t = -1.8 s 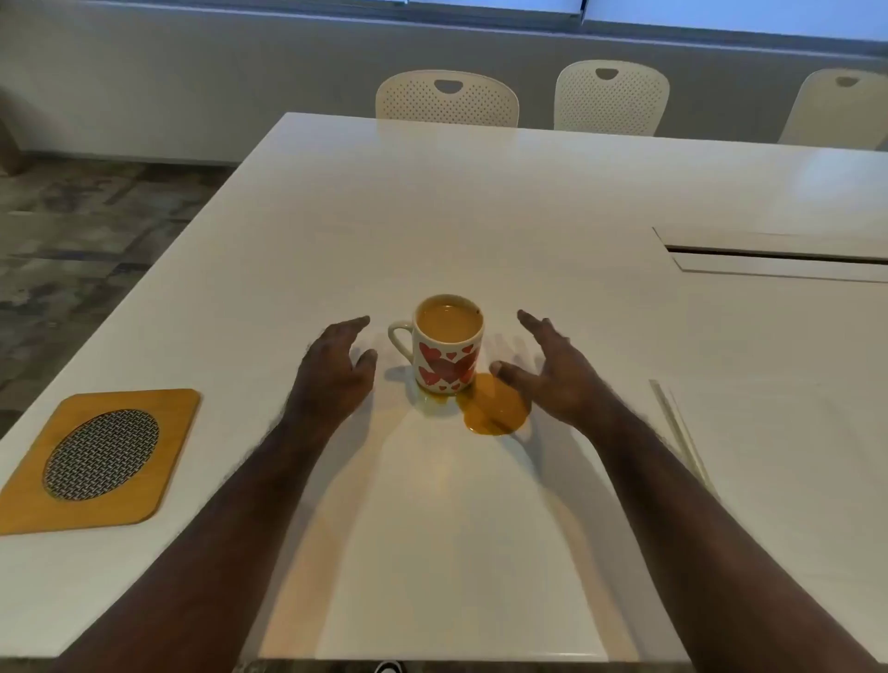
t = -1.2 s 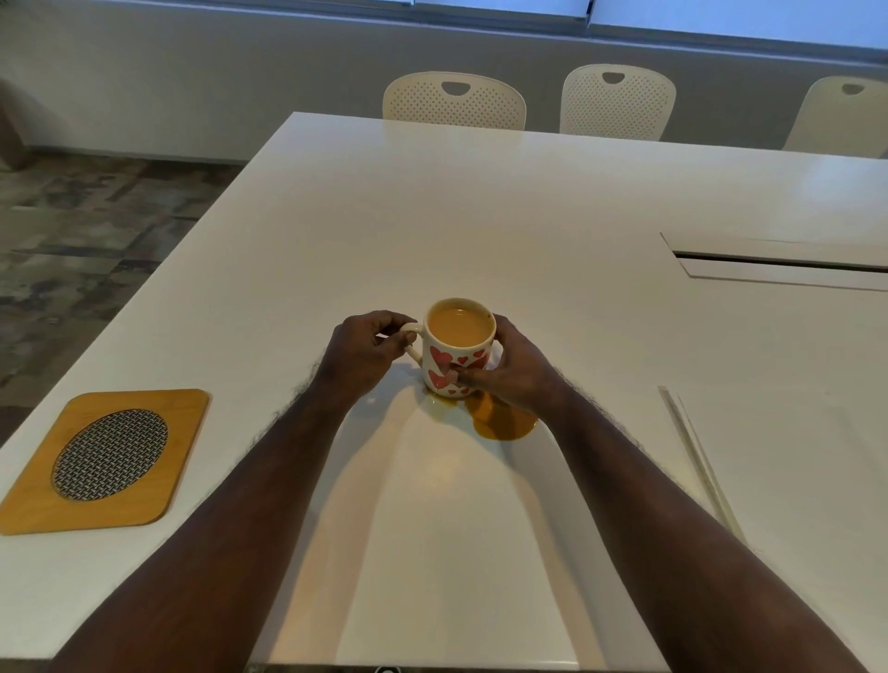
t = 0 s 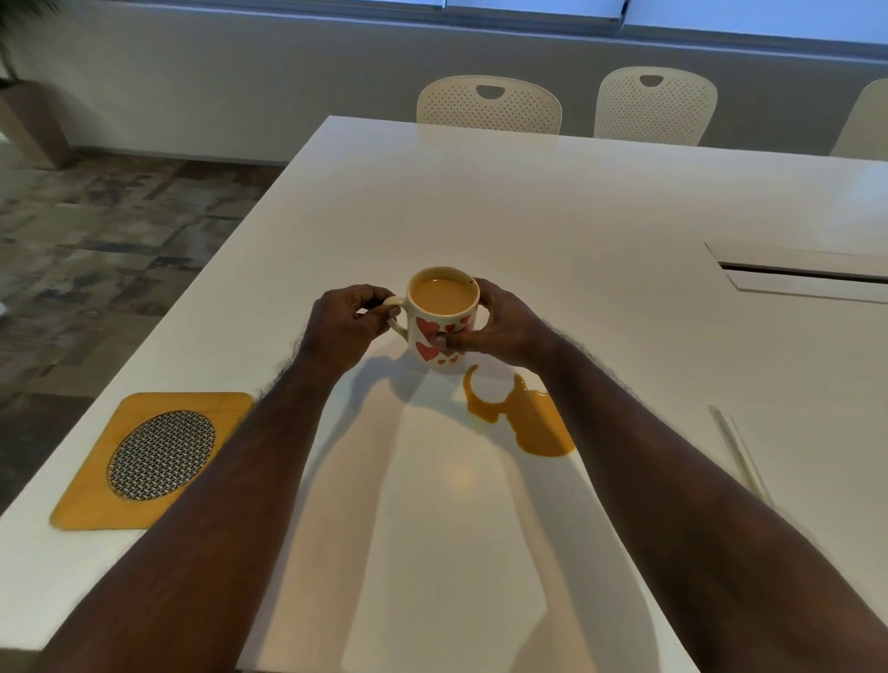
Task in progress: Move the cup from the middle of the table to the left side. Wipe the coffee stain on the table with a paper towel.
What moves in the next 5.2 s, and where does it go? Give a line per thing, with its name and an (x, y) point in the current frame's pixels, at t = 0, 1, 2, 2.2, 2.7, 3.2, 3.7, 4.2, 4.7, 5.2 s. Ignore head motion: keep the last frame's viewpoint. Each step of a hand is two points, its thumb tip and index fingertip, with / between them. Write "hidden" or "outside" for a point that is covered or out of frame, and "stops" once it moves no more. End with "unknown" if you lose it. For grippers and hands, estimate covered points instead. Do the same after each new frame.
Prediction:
white mug with red hearts: (441, 318) (352, 314) stops
white paper towel: (826, 486) (826, 486) (826, 486) (826, 486) (826, 486) (826, 486) outside outside outside outside
left hand: (391, 308)/(393, 300) (304, 310)/(306, 301) (310, 300)/(294, 257) (370, 316)/(353, 267) (589, 365)/(577, 306) (721, 431)/(720, 395) (731, 438)/(720, 434) (737, 432)/(730, 419) (762, 448)/(754, 438) (779, 458)/(759, 439)
right hand: (438, 341)/(448, 286) (351, 336)/(355, 289) (431, 331)/(461, 280) (471, 354)/(503, 302) (618, 394)/(654, 349) (767, 455)/(796, 425) (763, 474)/(787, 469) (782, 468)/(787, 476) (875, 472)/outside outside

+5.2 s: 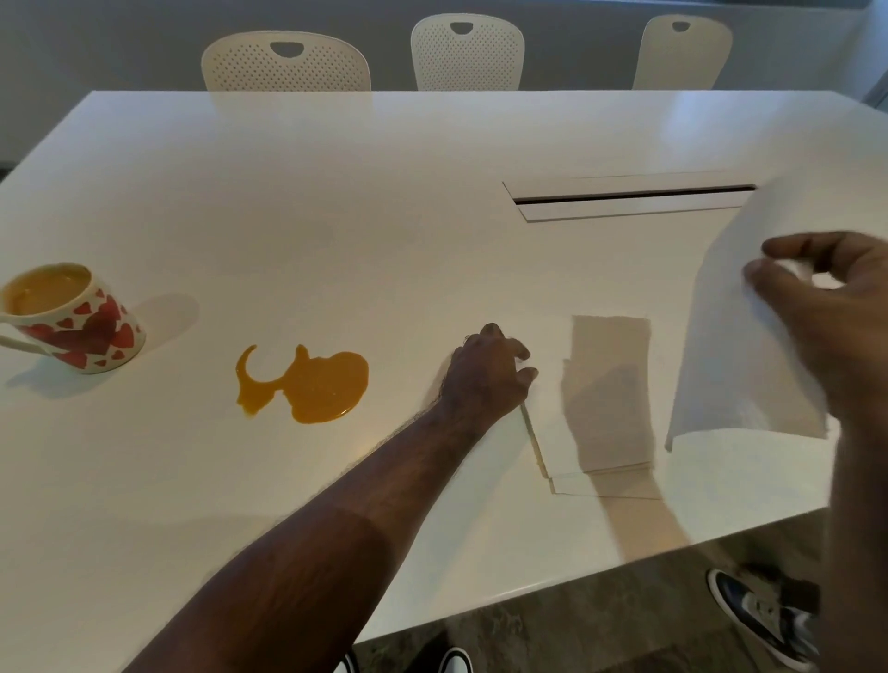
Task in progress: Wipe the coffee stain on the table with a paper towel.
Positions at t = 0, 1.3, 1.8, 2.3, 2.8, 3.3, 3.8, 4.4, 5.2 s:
white paper towel: (749, 333) (349, 413) (339, 413) (319, 396) (277, 397) (262, 408) (397, 350) (253, 365) (401, 339)
left hand: (533, 367)/(524, 354) (252, 394)/(231, 370) (249, 400)/(229, 376) (231, 388)/(214, 368) (216, 387)/(216, 375) (215, 399)/(203, 389) (183, 423)/(153, 386) (174, 437)/(149, 391) (170, 439)/(149, 395)
right hand: (755, 250)/(765, 238) (394, 365)/(399, 340) (302, 433)/(363, 363) (271, 404)/(342, 338) (223, 408)/(264, 331) (249, 413)/(225, 369) (374, 370)/(378, 329) (209, 407)/(217, 355) (372, 344)/(386, 311)

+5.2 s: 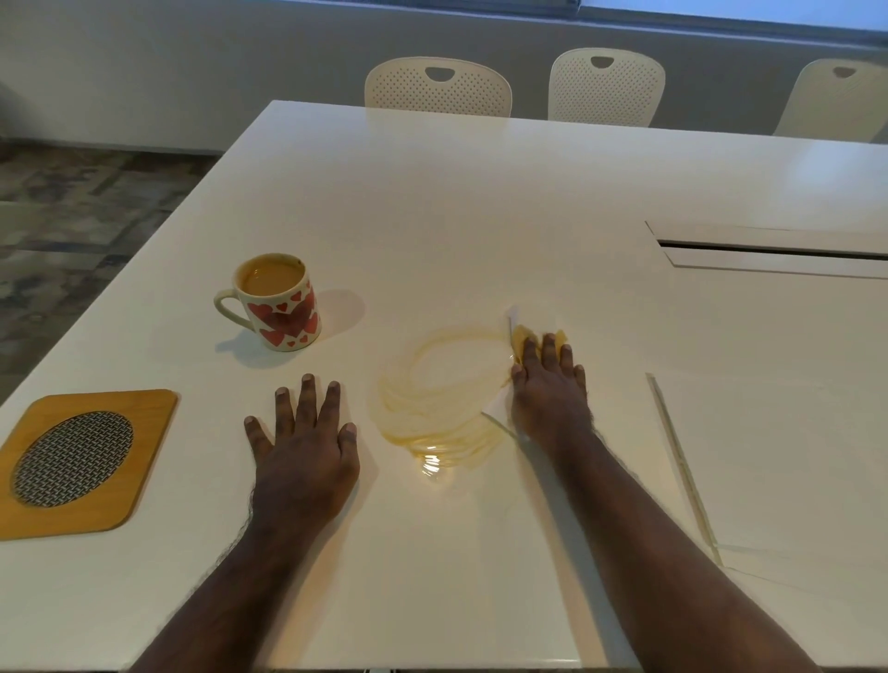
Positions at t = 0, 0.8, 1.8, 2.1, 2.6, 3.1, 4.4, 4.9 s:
white paper towel: (527, 364) (441, 436) (470, 427) (437, 418) (503, 390) (531, 330) (481, 454) (419, 496)
left hand: (344, 424)/(328, 380) (333, 426)/(323, 378) (444, 418)/(449, 399) (419, 433)/(410, 402) (330, 436)/(311, 392) (328, 444)/(308, 395) (324, 447)/(307, 397) (322, 448)/(306, 398)
right hand: (521, 368)/(535, 338) (458, 465)/(436, 421) (487, 411)/(489, 383) (419, 433)/(424, 387) (511, 388)/(502, 363) (513, 351)/(513, 319) (478, 503)/(470, 447) (402, 585)/(403, 519)

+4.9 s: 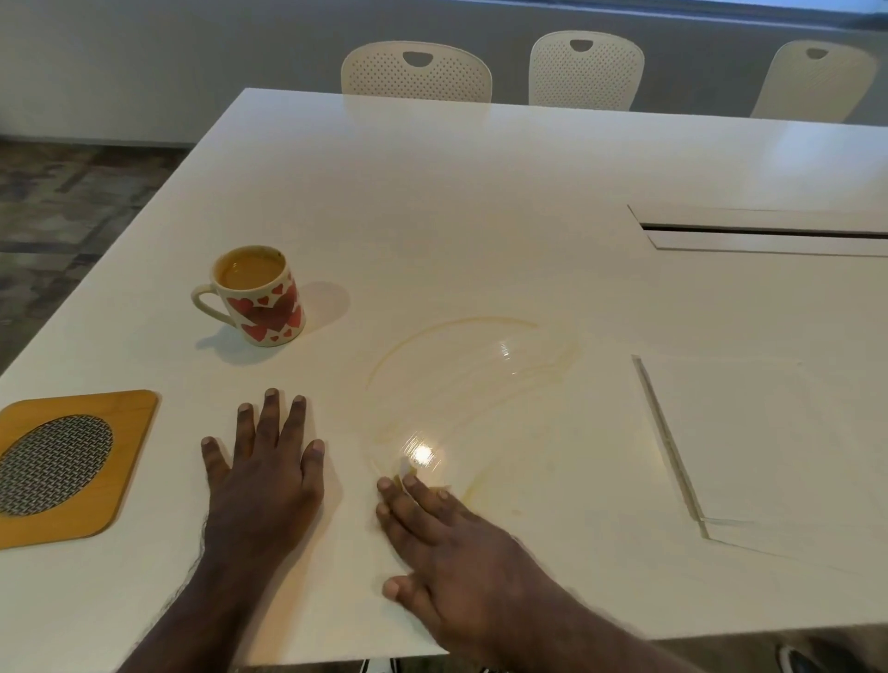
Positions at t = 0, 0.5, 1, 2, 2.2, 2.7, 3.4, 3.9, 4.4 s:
white paper towel: (412, 486) (462, 486) (598, 343) (375, 350) (378, 412) (439, 315) (514, 294) (589, 325) (455, 490)
right hand: (398, 575)/(396, 510) (423, 564)/(435, 509) (544, 350)/(576, 335) (349, 408)/(352, 370) (390, 446)/(381, 405) (413, 341)/(424, 315) (473, 317)/(492, 297) (559, 342)/(569, 326) (459, 536)/(449, 477)

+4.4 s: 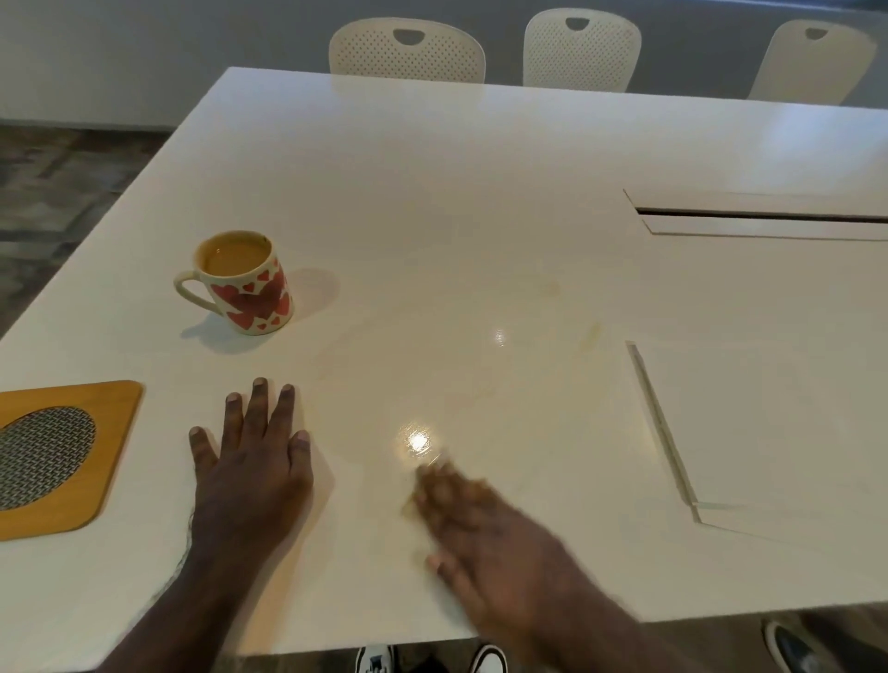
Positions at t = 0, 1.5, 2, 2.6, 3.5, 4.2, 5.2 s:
white paper towel: (447, 479) (607, 292) (418, 293) (473, 341) (540, 292) (505, 443) (568, 282)
left hand: (298, 432)/(282, 381) (297, 429)/(282, 379) (298, 431)/(281, 380) (277, 441)/(262, 389) (287, 434)/(264, 383) stops
right hand: (451, 524)/(441, 466) (562, 292)/(591, 289) (372, 337)/(387, 307) (484, 362)/(478, 328) (526, 314)/(529, 287) (511, 473)/(504, 418) (518, 297)/(541, 284)

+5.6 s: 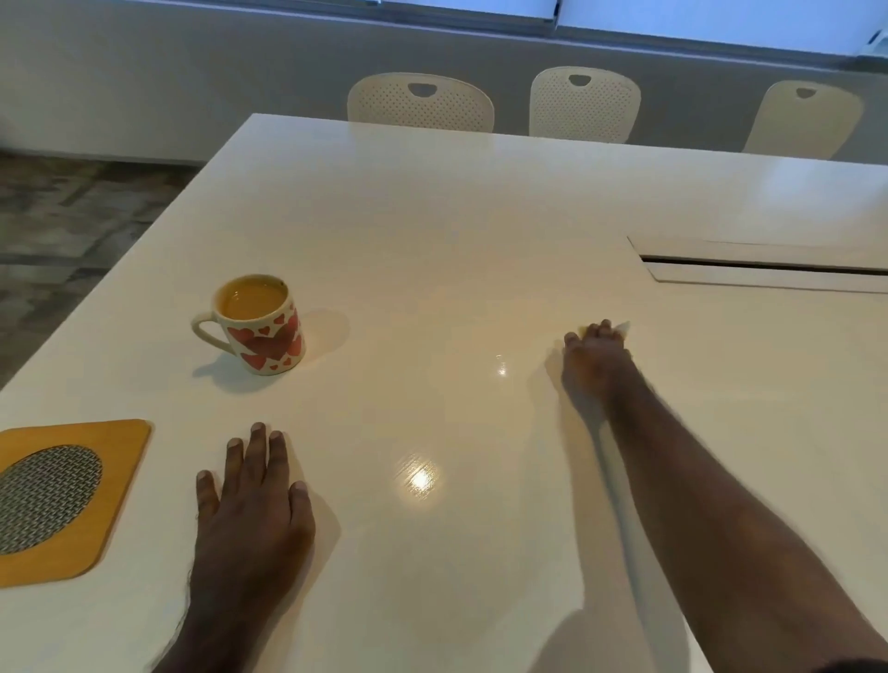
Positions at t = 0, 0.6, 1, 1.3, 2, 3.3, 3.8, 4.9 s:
white mug with red hearts: (259, 325) (259, 325) (259, 325) (259, 325) (253, 326) (196, 250) (185, 264) (185, 268)
white paper towel: (605, 333) (611, 322) (412, 323) (320, 440) (526, 336) (248, 334) (325, 344) (396, 340)
left hand: (293, 478)/(270, 427) (288, 477)/(267, 426) (291, 477)/(265, 426) (270, 473)/(248, 416) (206, 328)/(211, 322) (142, 250)/(152, 256) (130, 265)/(141, 270) (132, 267)/(141, 271)
right hand: (567, 339)/(587, 332) (570, 323)/(595, 320) (365, 357)/(387, 328) (306, 497)/(299, 444) (489, 348)/(509, 331) (222, 378)/(230, 338) (316, 365)/(319, 336) (404, 363)/(379, 336)

